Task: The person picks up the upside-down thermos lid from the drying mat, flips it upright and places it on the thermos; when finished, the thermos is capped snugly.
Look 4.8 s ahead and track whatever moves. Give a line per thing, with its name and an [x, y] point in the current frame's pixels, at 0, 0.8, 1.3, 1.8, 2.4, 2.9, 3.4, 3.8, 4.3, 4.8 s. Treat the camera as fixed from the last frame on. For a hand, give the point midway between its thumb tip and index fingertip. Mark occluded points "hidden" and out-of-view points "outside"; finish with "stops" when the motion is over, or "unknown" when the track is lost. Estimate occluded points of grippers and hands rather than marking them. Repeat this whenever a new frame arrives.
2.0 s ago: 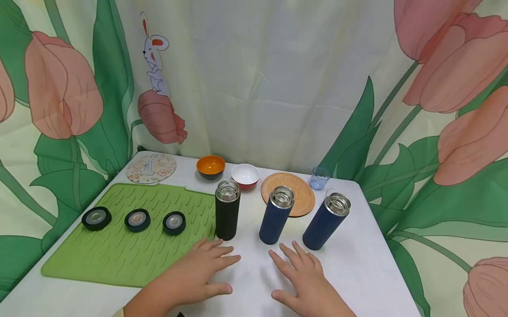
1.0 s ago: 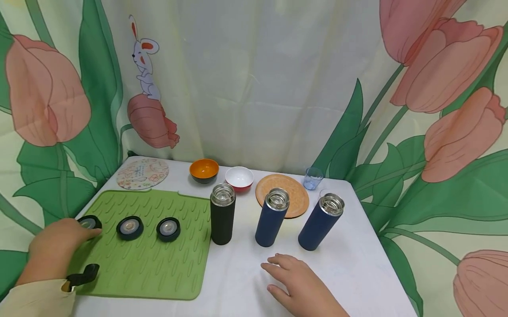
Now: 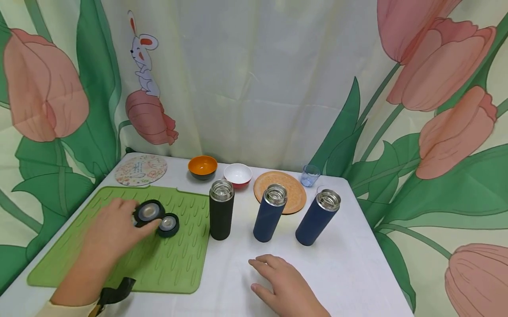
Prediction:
black thermos lid with steel top: [149, 212] [236, 256] [238, 256] [236, 255] [243, 256] [243, 261] [239, 254] [238, 249] [240, 250] [238, 254]
left hand: [149, 216] [237, 263] [239, 263] [237, 261] [244, 260] [239, 254] [242, 257] [243, 253] [244, 255] [242, 259]
right hand: [250, 277] [243, 260] [243, 259] [241, 258] [246, 257] [249, 260] [251, 254] [254, 247] [245, 253] [244, 256]

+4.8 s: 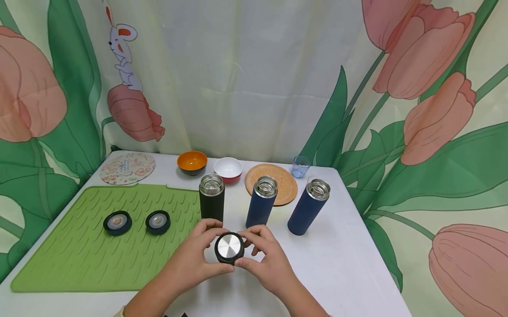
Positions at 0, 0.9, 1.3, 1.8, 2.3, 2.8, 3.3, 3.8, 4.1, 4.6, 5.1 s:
black thermos lid with steel top: [229, 247] [198, 235] [199, 188] [212, 176] [211, 179] stops
left hand: [235, 252] [204, 237] [204, 191] [216, 178] stops
right hand: [236, 249] [211, 200] [211, 201] stops

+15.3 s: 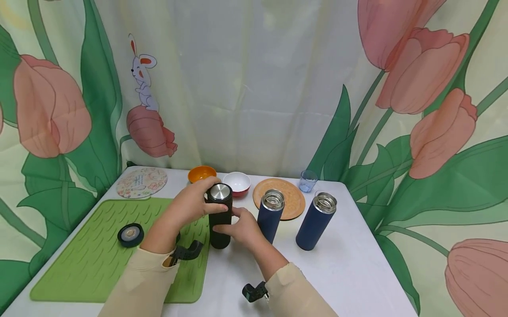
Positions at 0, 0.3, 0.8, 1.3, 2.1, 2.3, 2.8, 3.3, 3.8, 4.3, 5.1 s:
navy blue thermos lid: [130, 235] [130, 235] [130, 235] [130, 235] [130, 235] [130, 235] [130, 235] [134, 235] [134, 232] [174, 213] [242, 245]
left hand: [227, 197] [226, 197] [229, 198] [227, 197] [227, 195] [226, 195] [184, 212] [139, 231] [131, 239] [173, 220] [242, 250]
right hand: [220, 220] [220, 221] [220, 221] [219, 222] [219, 221] [222, 220] [232, 251] [253, 256] [271, 265] [268, 259] [259, 247]

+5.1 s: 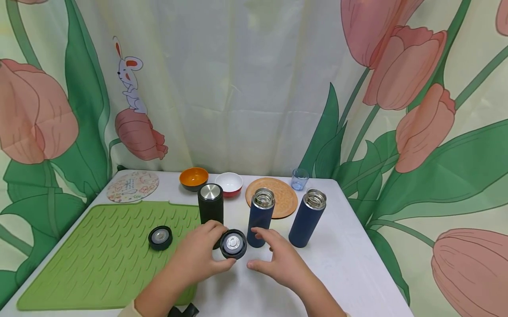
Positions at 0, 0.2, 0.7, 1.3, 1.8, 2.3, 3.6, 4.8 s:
navy blue thermos lid: [233, 244] [236, 248] [239, 254] [239, 255] [243, 245] [238, 251] [239, 253] [260, 220]
left hand: [234, 250] [237, 255] [240, 258] [241, 260] [233, 252] [240, 251] [247, 258] [267, 222]
right hand: [251, 246] [250, 249] [242, 256] [242, 257] [247, 248] [244, 255] [242, 257] [261, 213]

